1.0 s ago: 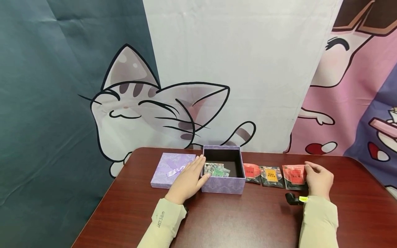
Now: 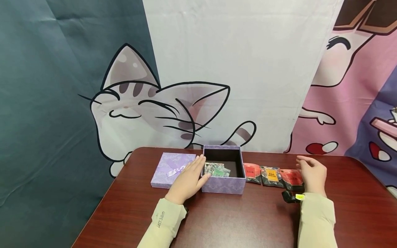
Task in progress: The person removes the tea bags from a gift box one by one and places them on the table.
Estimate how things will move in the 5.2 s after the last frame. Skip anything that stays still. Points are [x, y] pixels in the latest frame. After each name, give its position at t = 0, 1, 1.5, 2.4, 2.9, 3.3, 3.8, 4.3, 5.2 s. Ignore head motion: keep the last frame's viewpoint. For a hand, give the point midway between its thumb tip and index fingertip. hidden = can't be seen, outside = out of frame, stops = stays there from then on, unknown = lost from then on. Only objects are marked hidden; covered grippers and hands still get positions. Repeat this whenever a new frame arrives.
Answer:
green tea bag: [220, 172] [220, 172] [220, 172] [220, 172] [220, 172] [217, 171] [215, 171] [215, 170] [215, 163]
right hand: [299, 159] [256, 148] [235, 155] [225, 159] [221, 168] [221, 169] [225, 169] [222, 164] [222, 155]

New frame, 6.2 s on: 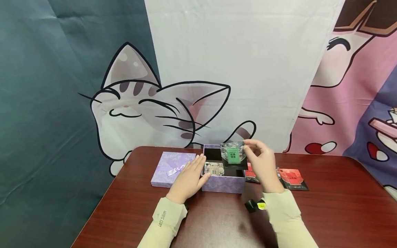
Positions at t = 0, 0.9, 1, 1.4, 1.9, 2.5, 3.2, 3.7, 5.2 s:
green tea bag: [233, 154] [262, 164] [261, 166] [257, 175] [255, 182] [254, 188] [260, 189] stops
right hand: [244, 144] [273, 152] [272, 156] [266, 165] [262, 172] [263, 180] [264, 175] [254, 162] [221, 166]

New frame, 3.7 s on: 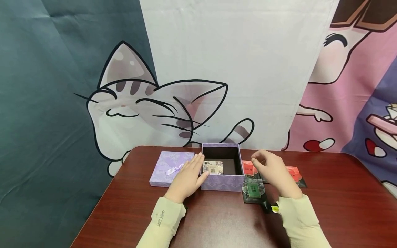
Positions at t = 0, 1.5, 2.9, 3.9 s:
right hand: [253, 160] [219, 165] [218, 166] [220, 158]

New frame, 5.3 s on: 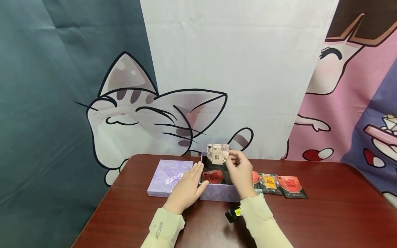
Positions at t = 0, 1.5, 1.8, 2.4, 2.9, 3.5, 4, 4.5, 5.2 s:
beige tea bag: [218, 157] [271, 178] [278, 185] [279, 196] [280, 199] [279, 202] stops
right hand: [228, 156] [281, 179] [288, 184] [288, 194] [289, 197] [288, 186] [267, 171] [248, 166] [223, 165]

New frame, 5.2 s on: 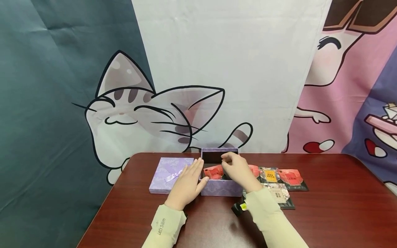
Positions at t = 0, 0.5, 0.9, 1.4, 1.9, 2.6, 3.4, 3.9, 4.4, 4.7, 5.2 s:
red and black tea bag: [214, 173] [214, 173] [214, 173] [212, 173] [212, 173] [211, 170] [212, 166] [212, 164] [215, 160] [217, 156] [232, 156]
right hand: [222, 161] [219, 164] [221, 171] [222, 173] [221, 173] [217, 170] [217, 163] [217, 157] [221, 153] [226, 149] [243, 149]

